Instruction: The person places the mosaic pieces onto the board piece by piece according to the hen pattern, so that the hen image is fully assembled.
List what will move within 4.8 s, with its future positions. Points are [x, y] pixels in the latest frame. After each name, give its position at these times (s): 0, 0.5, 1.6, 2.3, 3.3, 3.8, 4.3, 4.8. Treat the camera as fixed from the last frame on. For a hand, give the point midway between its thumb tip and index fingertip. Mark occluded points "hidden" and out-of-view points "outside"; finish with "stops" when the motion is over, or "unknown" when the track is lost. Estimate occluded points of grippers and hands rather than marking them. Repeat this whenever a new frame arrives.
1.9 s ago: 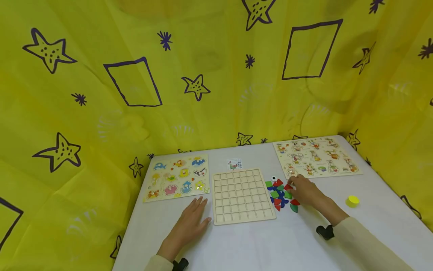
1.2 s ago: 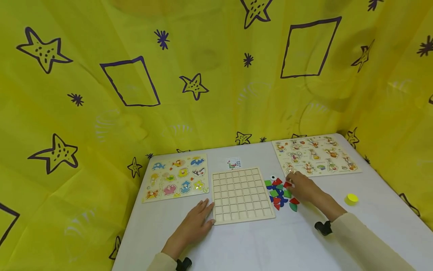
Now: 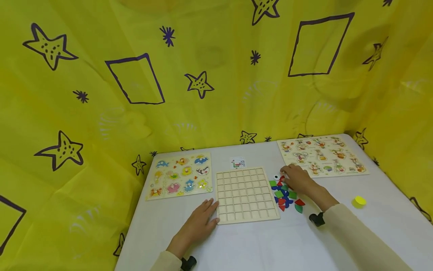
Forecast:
red quarter-circle tile: [281, 180] [281, 177] [238, 176] [227, 180] stops
right hand: [285, 178] [283, 179] [240, 177] [229, 181] [241, 181] [281, 181] stops

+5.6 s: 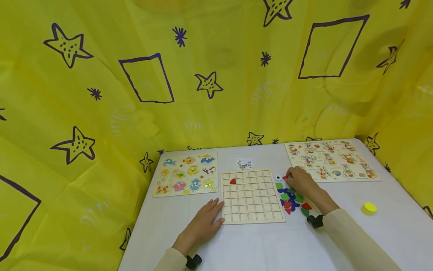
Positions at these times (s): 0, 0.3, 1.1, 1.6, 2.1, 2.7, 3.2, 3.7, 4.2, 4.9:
red triangle tile: [286, 177] [271, 174] [227, 187] stops
white eye tile: [278, 178] [278, 178] [278, 178] [278, 178] [278, 178] [278, 178] [278, 176] [278, 174] [273, 171] [235, 186]
right hand: [289, 179] [275, 177] [229, 190] [230, 189] [230, 190] [237, 184] [280, 177] [280, 176] [275, 173] [238, 188]

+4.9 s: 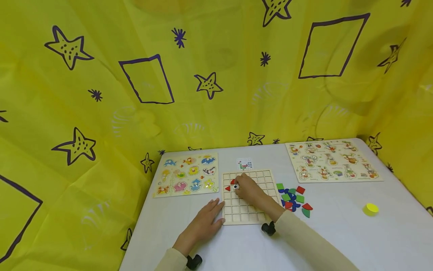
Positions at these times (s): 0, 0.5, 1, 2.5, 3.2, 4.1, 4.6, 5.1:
light green square tile: [280, 186] [280, 186] [280, 186] [280, 181] [279, 180] [238, 194] [234, 194] [234, 195]
right hand: [238, 188] [237, 191] [236, 191] [283, 182] [280, 181] [239, 197] [236, 196] [240, 198]

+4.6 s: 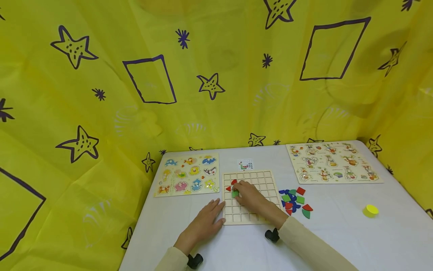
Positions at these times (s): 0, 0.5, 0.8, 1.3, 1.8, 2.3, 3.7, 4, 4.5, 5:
light green square tile: [286, 198] [286, 198] [286, 198] [286, 198] [285, 197] [283, 192] [250, 197] [239, 200] [235, 202] [235, 201]
right hand: [237, 196] [240, 198] [259, 192] [289, 197] [288, 197] [285, 193] [252, 199] [240, 203] [237, 205] [240, 204]

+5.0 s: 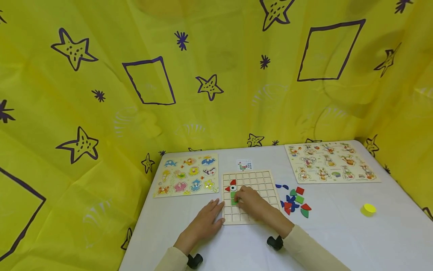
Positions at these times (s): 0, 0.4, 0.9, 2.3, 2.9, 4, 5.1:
dark green quarter-circle tile: [292, 193] [292, 192] [292, 190] [285, 189] [248, 200] [236, 207] [236, 209]
right hand: [239, 204] [276, 194] [296, 193] [286, 192] [249, 203] [239, 212] [296, 187]

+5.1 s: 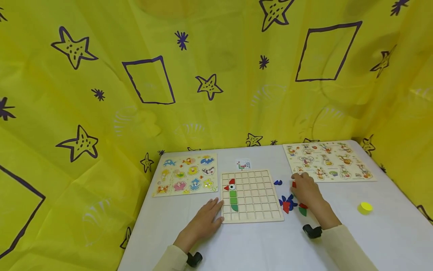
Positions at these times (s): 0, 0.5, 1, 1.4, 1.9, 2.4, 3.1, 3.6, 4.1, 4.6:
red quarter-circle tile: [286, 205] [286, 205] [286, 200] [286, 198] [286, 198] [285, 197] [288, 200] [288, 200] [274, 192] [242, 199]
right hand: [294, 186] [290, 195] [289, 203] [295, 200] [299, 201] [286, 201] [287, 201] [290, 203] [275, 197] [244, 204]

